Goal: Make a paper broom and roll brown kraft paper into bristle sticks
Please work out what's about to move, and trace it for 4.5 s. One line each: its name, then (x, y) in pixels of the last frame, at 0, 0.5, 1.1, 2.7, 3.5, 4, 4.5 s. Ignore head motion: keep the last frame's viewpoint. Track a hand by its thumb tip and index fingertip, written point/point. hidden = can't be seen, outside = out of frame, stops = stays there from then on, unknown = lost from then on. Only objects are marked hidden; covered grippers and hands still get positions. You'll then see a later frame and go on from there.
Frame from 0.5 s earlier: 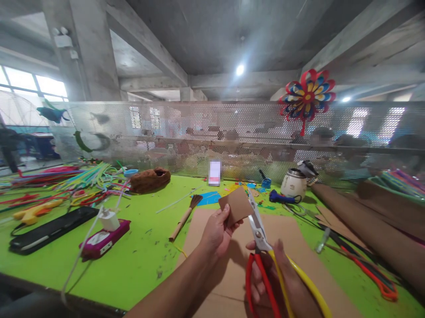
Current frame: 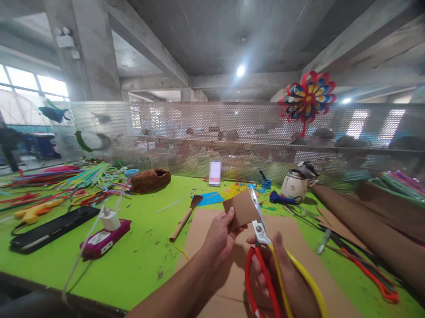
scissors with red and yellow handles: (264, 247) (288, 243) (302, 237) (308, 250) stops
kraft paper square: (242, 209) (240, 211) (257, 230) (265, 243) (249, 233) (268, 260) (265, 265)
small brown kraft paper piece: hidden hidden hidden (319, 213) (274, 228) (298, 218) (318, 209)
left hand: (235, 209)/(239, 211) (236, 210)/(238, 214) (252, 222)/(253, 230) (258, 234)/(255, 237) (242, 218)/(242, 225) (264, 247)/(266, 237) (266, 254)/(268, 246)
right hand: (267, 233)/(250, 240) (277, 230)/(271, 235) (293, 228)/(292, 228) (314, 192)/(317, 190) (278, 224)/(282, 231) unknown

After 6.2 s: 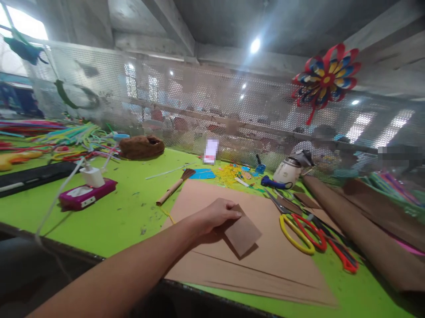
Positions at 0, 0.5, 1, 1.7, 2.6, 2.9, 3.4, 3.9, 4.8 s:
kraft paper square: (242, 232) (239, 212) (235, 205) (240, 212) (243, 216) (243, 215) (246, 215) stops
left hand: (244, 219)/(242, 220) (232, 207)/(233, 200) (229, 201)/(224, 196) (236, 193)/(231, 200) (243, 201)/(236, 201) (242, 202)/(236, 200) (243, 203)/(236, 199) (244, 203)/(238, 200) (240, 202)/(240, 201)

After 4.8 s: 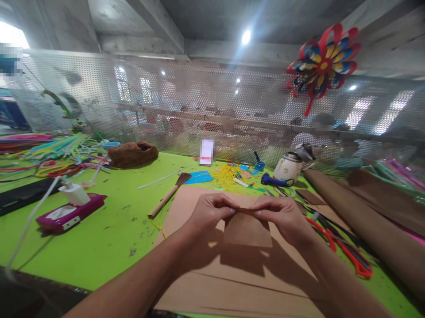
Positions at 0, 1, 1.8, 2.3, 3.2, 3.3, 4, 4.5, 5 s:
kraft paper square: (247, 228) (246, 231) (245, 233) (246, 234) (242, 237) stops
left hand: (237, 212)/(237, 210) (244, 216)/(238, 230) (247, 218)/(246, 228) (247, 217)/(243, 230) (247, 217)/(244, 229) (248, 219)/(242, 231) (246, 217)/(239, 229) (247, 220)/(240, 229) (247, 216)/(240, 226)
right hand: (255, 214)/(254, 212) (255, 216)/(251, 213) (248, 212)/(252, 225) (252, 210)/(257, 222) (244, 214)/(250, 222) (246, 214)/(251, 222) (245, 214)/(251, 221) (247, 215)/(253, 222) (246, 220)/(242, 218)

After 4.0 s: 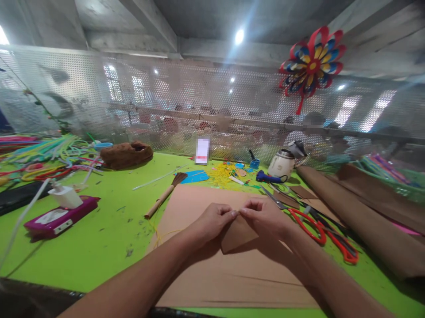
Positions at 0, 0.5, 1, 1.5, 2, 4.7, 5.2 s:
right hand: (240, 210)/(247, 217) (243, 211)/(248, 218) (242, 216)/(238, 214) (246, 212)/(239, 211) (247, 212)/(240, 210) unknown

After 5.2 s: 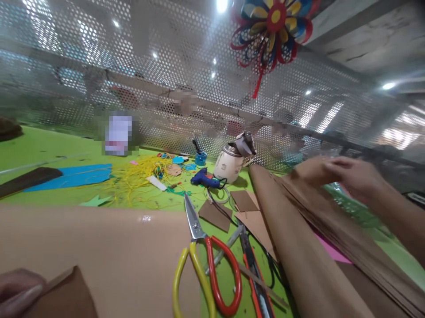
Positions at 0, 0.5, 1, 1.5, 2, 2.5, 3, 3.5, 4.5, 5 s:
small brown kraft paper piece: (216, 214) (216, 214) (219, 219) (201, 226) (193, 235) stops

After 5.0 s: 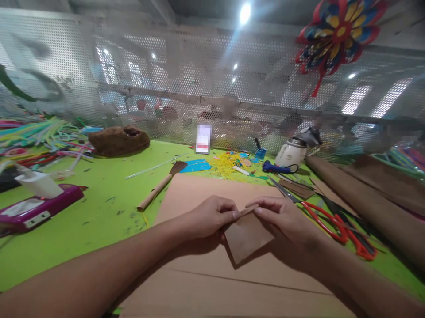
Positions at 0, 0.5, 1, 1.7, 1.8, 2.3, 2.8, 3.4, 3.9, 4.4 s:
kraft paper square: (247, 235) (249, 239) (251, 236) (248, 236) (249, 238) (248, 241) (249, 243) (251, 240) (249, 246) (256, 243)
left hand: (244, 217)/(235, 226) (246, 219)/(234, 227) (246, 218)/(235, 227) (244, 218)/(234, 226) (245, 219)/(235, 229) (246, 219)/(235, 230) (245, 222)/(236, 233) (246, 221)/(236, 231) (251, 222)/(239, 231) (251, 227)/(238, 237)
right hand: (253, 213)/(246, 214) (260, 214)/(258, 215) (264, 204)/(262, 206) (260, 201)/(261, 216) (256, 206)/(260, 217) (255, 207)/(255, 216) (253, 213)/(263, 225) (255, 206)/(263, 220) (250, 213)/(251, 222) (254, 208)/(261, 223)

